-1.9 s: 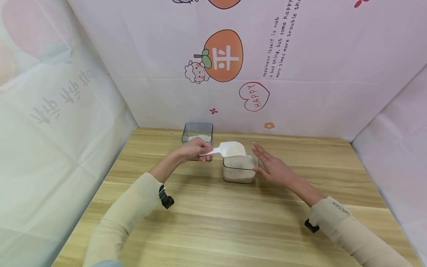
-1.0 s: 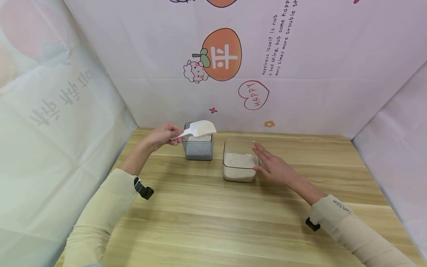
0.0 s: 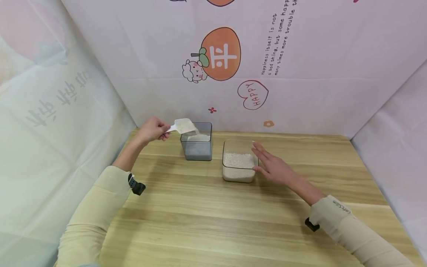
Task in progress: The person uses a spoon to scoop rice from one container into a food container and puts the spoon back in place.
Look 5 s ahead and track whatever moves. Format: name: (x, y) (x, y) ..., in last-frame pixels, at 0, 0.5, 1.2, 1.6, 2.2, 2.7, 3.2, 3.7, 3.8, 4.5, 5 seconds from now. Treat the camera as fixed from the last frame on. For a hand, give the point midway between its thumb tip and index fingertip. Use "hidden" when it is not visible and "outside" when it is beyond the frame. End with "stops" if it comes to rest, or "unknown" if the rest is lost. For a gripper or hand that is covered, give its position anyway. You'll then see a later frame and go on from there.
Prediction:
white plastic scoop: (181, 126) (178, 124) (177, 124) (185, 127) (193, 128) (193, 126) (202, 128) (225, 142) (228, 145) (238, 155) (237, 160)
left hand: (174, 130) (171, 129) (172, 128) (178, 131) (186, 131) (187, 131) (194, 132) (217, 142) (221, 144) (240, 153) (238, 156)

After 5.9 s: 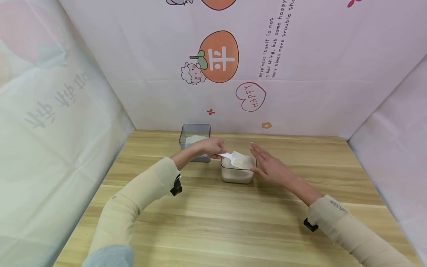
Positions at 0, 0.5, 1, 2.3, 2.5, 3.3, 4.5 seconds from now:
white plastic scoop: (236, 159) (232, 156) (224, 152) (187, 132) (187, 132) (188, 133) (232, 154)
left hand: (228, 155) (223, 155) (213, 152) (177, 132) (178, 131) (181, 129) (228, 149)

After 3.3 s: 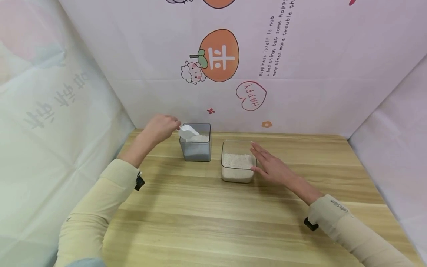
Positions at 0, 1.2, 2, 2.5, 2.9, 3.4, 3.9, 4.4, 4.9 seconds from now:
white plastic scoop: (188, 132) (232, 153) (239, 159) (240, 158) (240, 157) (229, 152) (214, 141) (193, 130) (180, 129)
left hand: (181, 129) (228, 148) (239, 156) (234, 153) (230, 151) (218, 150) (203, 141) (182, 131) (170, 128)

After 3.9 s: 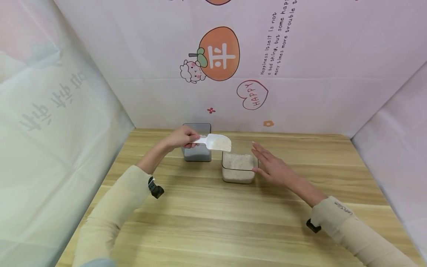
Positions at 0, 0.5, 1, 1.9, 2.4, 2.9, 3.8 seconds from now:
white plastic scoop: (214, 142) (193, 130) (180, 129) (175, 129) (180, 128) (186, 126) (214, 136)
left hand: (203, 142) (182, 132) (170, 129) (166, 126) (173, 127) (177, 126) (208, 131)

